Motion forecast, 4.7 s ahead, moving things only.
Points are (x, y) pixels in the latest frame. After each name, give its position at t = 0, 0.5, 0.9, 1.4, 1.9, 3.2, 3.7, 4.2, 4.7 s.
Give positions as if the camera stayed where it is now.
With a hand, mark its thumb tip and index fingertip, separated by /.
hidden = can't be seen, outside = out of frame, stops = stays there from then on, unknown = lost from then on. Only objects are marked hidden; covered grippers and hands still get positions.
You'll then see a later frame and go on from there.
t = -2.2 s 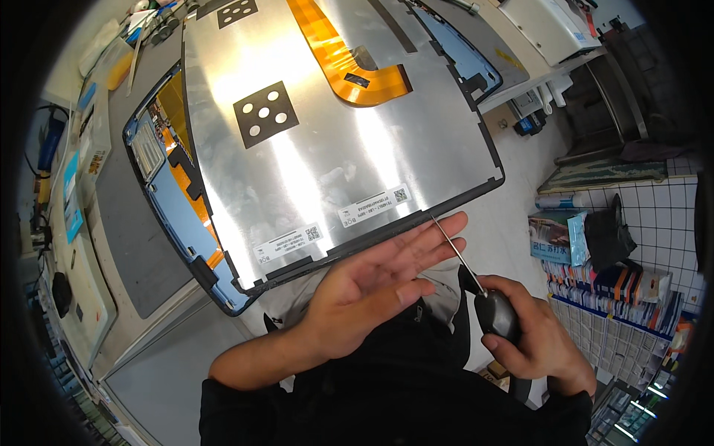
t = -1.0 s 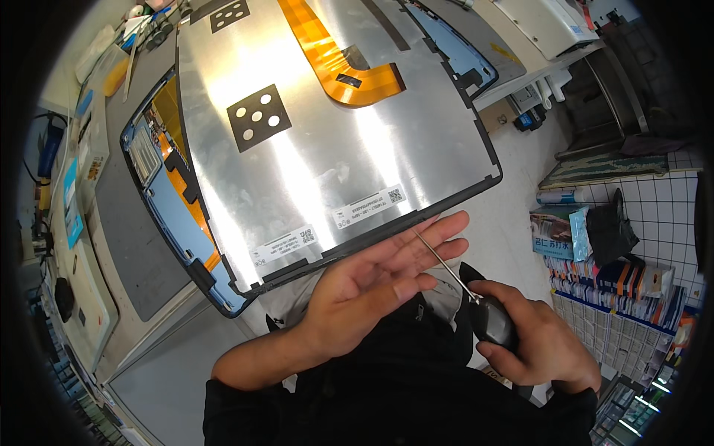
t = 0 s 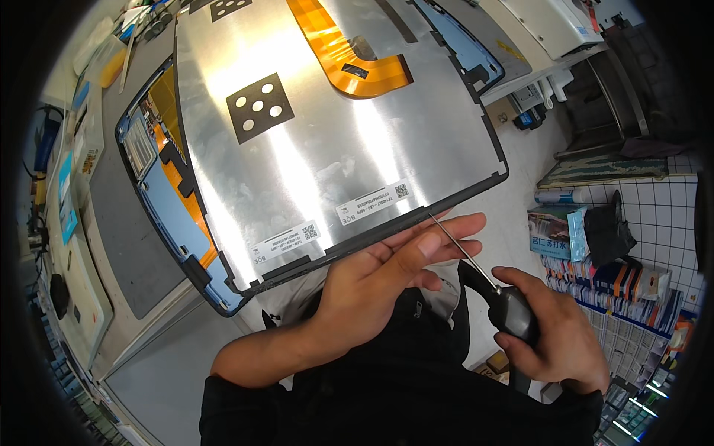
left hand: (428, 235)/(460, 211) (427, 230)/(458, 210) (423, 223)/(458, 209) (426, 220)/(466, 213) (429, 225)/(468, 213) (435, 236)/(474, 217) (437, 234)/(476, 210) (422, 220)/(478, 213) (422, 219)/(479, 215)

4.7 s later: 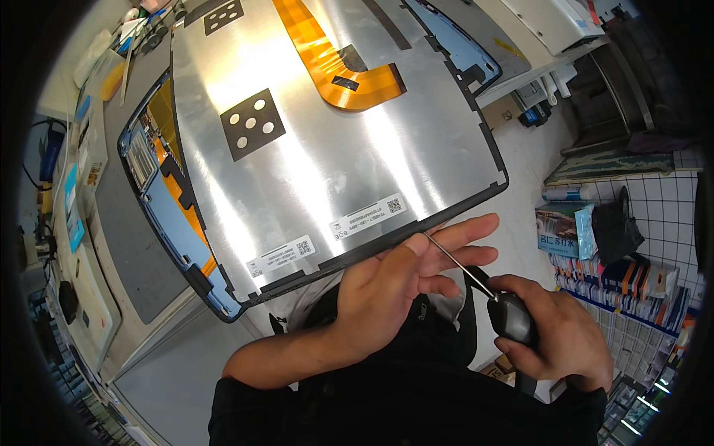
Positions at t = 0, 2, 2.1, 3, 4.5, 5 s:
black rotary glue remover with metal shaft: (510, 316) (512, 306) (511, 305) (522, 307) (505, 310) (510, 313)
left hand: (417, 226)/(477, 220) (422, 235)/(473, 210) (422, 235)/(472, 208) (442, 256)/(472, 214) unknown
right hand: (500, 349)/(499, 281) (501, 337)/(497, 274) (501, 335)/(497, 273) (510, 338)/(505, 273) (498, 343)/(494, 278) (502, 346)/(500, 279)

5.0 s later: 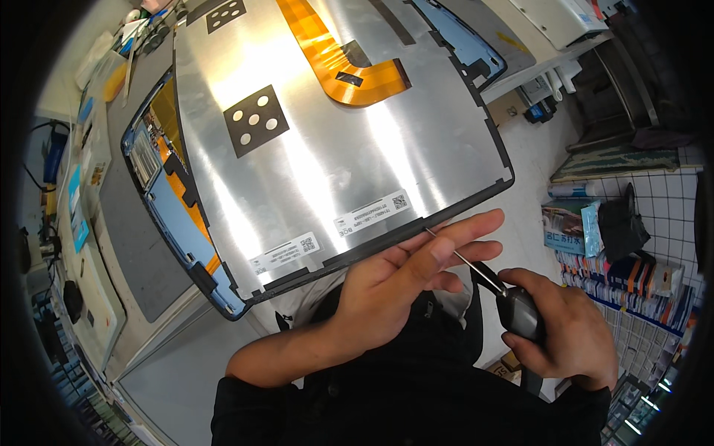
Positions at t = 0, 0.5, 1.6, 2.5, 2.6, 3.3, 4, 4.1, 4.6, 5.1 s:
silver tablet display panel with orange ribbon cable: (326, 120) (326, 119) (329, 117) (316, 118) (317, 118) (311, 119) (315, 120) (323, 113) (336, 104) (334, 100)
black rotary glue remover with metal shaft: (518, 311) (515, 304) (502, 298) (492, 296) (493, 296) (490, 295) (495, 302) (500, 300) (507, 303) (442, 311)
left hand: (442, 242)/(482, 215) (444, 243)/(485, 216) (435, 280)/(460, 248) (447, 291)/(472, 210) (448, 291)/(473, 208) (403, 311)/(427, 233) (407, 306)/(433, 226) (417, 299)/(444, 217) (423, 273)/(446, 218) (385, 266)/(405, 234)
right hand: (510, 345)/(508, 276) (504, 334)/(503, 272) (496, 325)/(491, 271) (484, 321)/(478, 270) (484, 321)/(479, 269) (484, 316)/(476, 268) (479, 327)/(475, 270) (479, 327)/(479, 267) (483, 326)/(493, 270) (423, 263)/(439, 272)

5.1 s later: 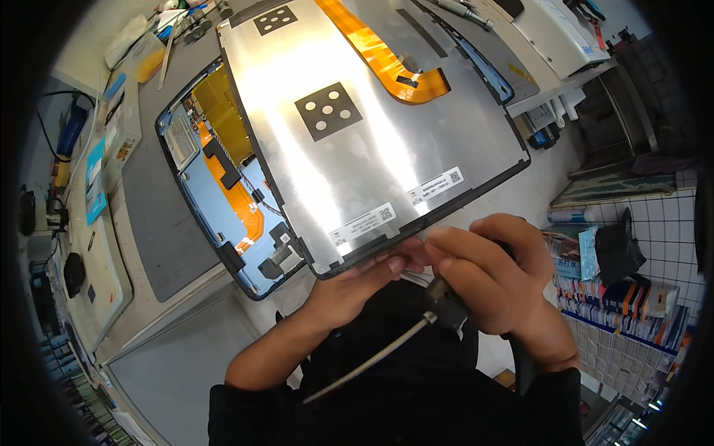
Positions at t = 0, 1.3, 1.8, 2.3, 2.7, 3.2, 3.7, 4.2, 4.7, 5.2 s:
silver tablet display panel with orange ribbon cable: (364, 114) (369, 115) (369, 113) (372, 108) (371, 101) stops
black rotary glue remover with metal shaft: (452, 299) (451, 289) (469, 334) (468, 382) (466, 385) (447, 432) outside outside outside outside
thin black adhesive strip: hidden (432, 236) (439, 262) (444, 297) (435, 297) (427, 333) (409, 392) outside outside hidden
left hand: (398, 264)/(417, 238) (407, 255)/(409, 227) (406, 244)/(407, 219) (404, 236)/(416, 215) (407, 237)/(420, 197) (410, 261)/(427, 196) (410, 259)/(423, 194) (404, 258)/(419, 196) (410, 239)/(421, 191) (403, 220)/(424, 192)
right hand: (436, 258)/(452, 262) (438, 258)/(448, 239) (465, 296)/(468, 291) (469, 338)/(471, 344) (468, 348)/(469, 350) (452, 396)/(449, 403) outside outside outside outside

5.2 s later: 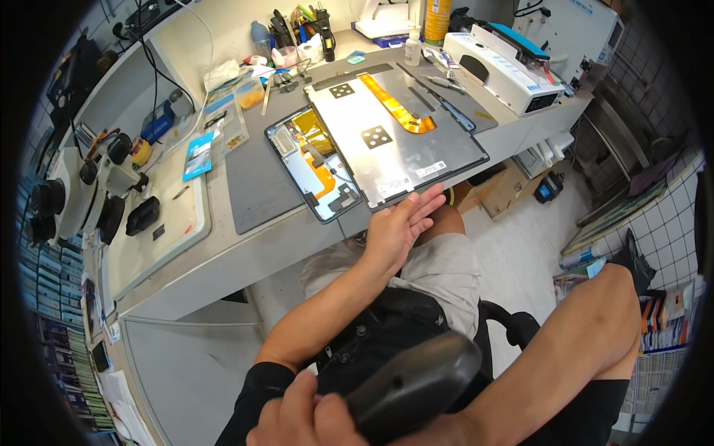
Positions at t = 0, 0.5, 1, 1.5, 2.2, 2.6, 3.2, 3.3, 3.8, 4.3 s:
black rotary glue remover with metal shaft: (393, 399) (453, 315) (452, 290) (446, 295) (463, 294) (471, 281) (472, 265) stops
left hand: (414, 192)/(427, 184) (422, 228)/(435, 219) (438, 282)/(447, 279) (426, 256)/(420, 260) (418, 216)/(424, 214) (408, 246)/(420, 235) (385, 220)/(408, 219) stops
right hand: (278, 421)/(284, 401) (399, 342)/(401, 328) (453, 279)/(449, 269) (454, 302)/(445, 276) (458, 310)/(458, 275) (464, 303)/(459, 262) (470, 288)/(457, 247) stops

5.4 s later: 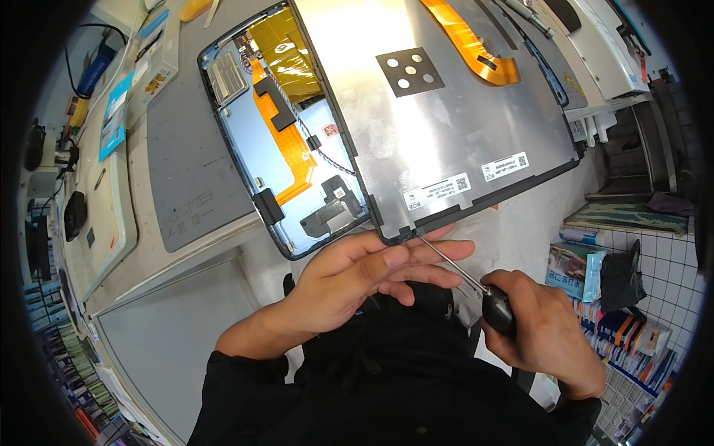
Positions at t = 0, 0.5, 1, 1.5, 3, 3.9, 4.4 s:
black rotary glue remover with metal shaft: (498, 309) (501, 307) (500, 306) (505, 293) (513, 263) (515, 292) (513, 291)
left hand: (404, 243)/(437, 226) (392, 231)/(445, 230) (394, 230)/(447, 231) stops
right hand: (492, 325)/(492, 284) (496, 326)/(496, 281) (498, 325)/(496, 282) (511, 308)/(502, 269) (519, 278)/(508, 238) (513, 309)/(509, 261) (515, 312)/(509, 263)

